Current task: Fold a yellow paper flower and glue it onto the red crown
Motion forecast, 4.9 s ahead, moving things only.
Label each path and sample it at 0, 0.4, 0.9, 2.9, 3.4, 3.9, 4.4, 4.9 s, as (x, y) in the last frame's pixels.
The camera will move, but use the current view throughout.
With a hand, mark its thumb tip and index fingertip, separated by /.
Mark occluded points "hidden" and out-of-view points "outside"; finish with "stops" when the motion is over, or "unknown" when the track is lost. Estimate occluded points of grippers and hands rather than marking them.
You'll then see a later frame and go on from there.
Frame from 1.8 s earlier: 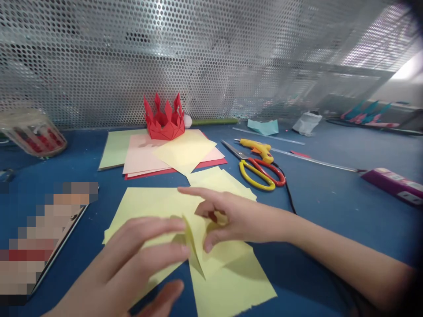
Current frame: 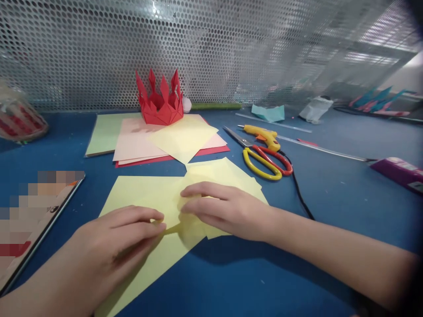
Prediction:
creased yellow paper square: (180, 217) (182, 217) (178, 204) (175, 213) (176, 211) (177, 210) (177, 209) (180, 207)
left hand: (159, 238)/(168, 230) (145, 242)/(175, 240) (130, 247)/(167, 234) unknown
right hand: (195, 207)/(182, 211) (207, 214)/(190, 218) (200, 208)/(181, 212) (197, 230)/(193, 227) (198, 228)/(193, 226) (201, 231)/(196, 228) (201, 233)/(194, 230) (206, 229)/(195, 231)

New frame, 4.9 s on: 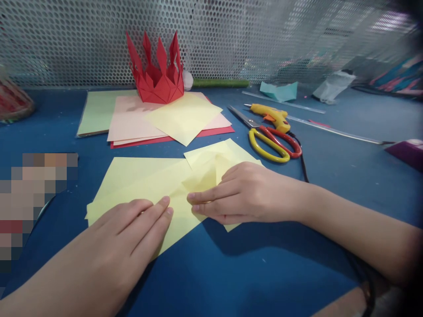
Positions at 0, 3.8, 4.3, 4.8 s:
creased yellow paper square: (178, 189) (191, 188) (201, 198) (189, 184)
left hand: (136, 240)/(173, 216) (168, 260)/(186, 213) (164, 254)/(191, 233) (141, 243)/(157, 204)
right hand: (206, 211)/(195, 213) (210, 157)/(205, 152) (213, 158)/(195, 164) (213, 173)/(217, 174)

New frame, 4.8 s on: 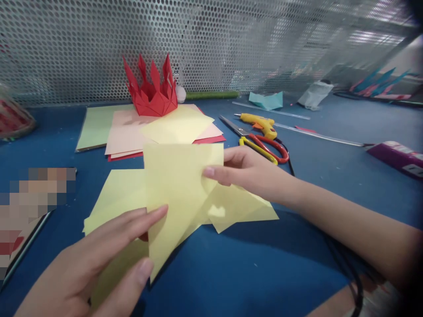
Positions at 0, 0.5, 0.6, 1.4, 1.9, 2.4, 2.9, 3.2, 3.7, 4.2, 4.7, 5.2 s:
creased yellow paper square: (182, 194) (177, 221) (179, 221) (181, 224) (175, 233) (162, 240) (163, 239) (164, 240) (167, 248) (167, 248) (170, 257) (171, 264)
left hand: (138, 253)/(153, 214) (155, 252)/(181, 257) (154, 253)/(183, 251) (151, 259)/(186, 239) (155, 244)/(159, 253) (162, 221)/(154, 208) (157, 215)/(155, 205) (158, 216)/(154, 208) (161, 226)/(163, 215) (161, 226)/(162, 220) (167, 233)/(164, 244) (164, 237)/(164, 252)
right hand: (203, 182)/(208, 183) (199, 198)/(203, 199) (200, 198)/(201, 198) (198, 210)/(198, 203) (197, 209)/(197, 205) (186, 219)/(181, 203) (182, 212)/(188, 208) (183, 212)/(187, 204) (182, 217)/(188, 219) (181, 214)/(182, 223) (176, 226)/(176, 233) (168, 236)/(168, 244)

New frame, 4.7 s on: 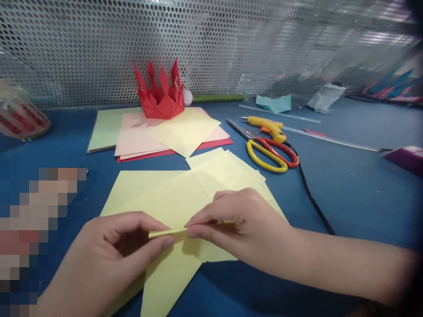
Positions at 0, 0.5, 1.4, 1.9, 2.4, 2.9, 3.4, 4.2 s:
creased yellow paper square: (178, 260) (180, 267) (179, 275) (173, 246) (163, 223) (158, 245) (180, 266) (203, 234)
left hand: (175, 235)/(173, 246) (173, 239)/(172, 255) (172, 252)/(178, 276) unknown
right hand: (184, 229)/(184, 236) (178, 238)/(176, 246) (185, 262)/(177, 254) (208, 217)/(202, 216) (196, 190)/(201, 197) (184, 219)/(186, 218) (197, 208)/(188, 220) (206, 204)/(184, 206)

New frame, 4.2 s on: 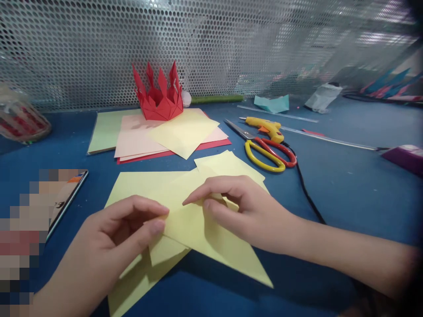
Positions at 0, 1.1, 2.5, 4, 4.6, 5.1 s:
creased yellow paper square: (202, 233) (201, 241) (158, 261) (179, 272) (180, 265) (180, 261)
left hand: (166, 222)/(166, 218) (174, 224)/(168, 238) (161, 218)/(155, 212) (182, 228)/(172, 227) (182, 229)/(166, 238) (183, 230)/(162, 240)
right hand: (205, 204)/(183, 206) (184, 233)/(184, 227) (195, 219)/(172, 227) (168, 240)/(176, 221) (165, 248)/(185, 230) (166, 240)/(190, 225)

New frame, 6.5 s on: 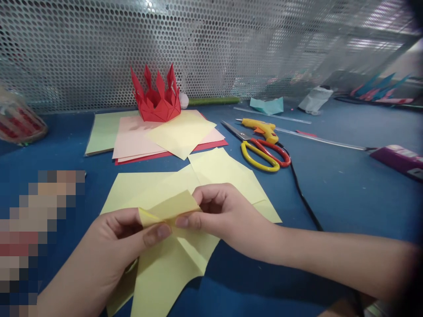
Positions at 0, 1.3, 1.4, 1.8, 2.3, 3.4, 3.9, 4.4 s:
creased yellow paper square: (172, 247) (170, 246) (168, 246) (167, 251) (163, 253) (156, 248) (153, 229) (152, 237)
right hand: (171, 237)/(190, 221) (170, 242)/(181, 223) (169, 242)/(182, 225) (168, 236)/(186, 226) (167, 235)/(185, 228) (169, 249)/(183, 231) (169, 242)/(181, 224) (173, 241)/(180, 223)

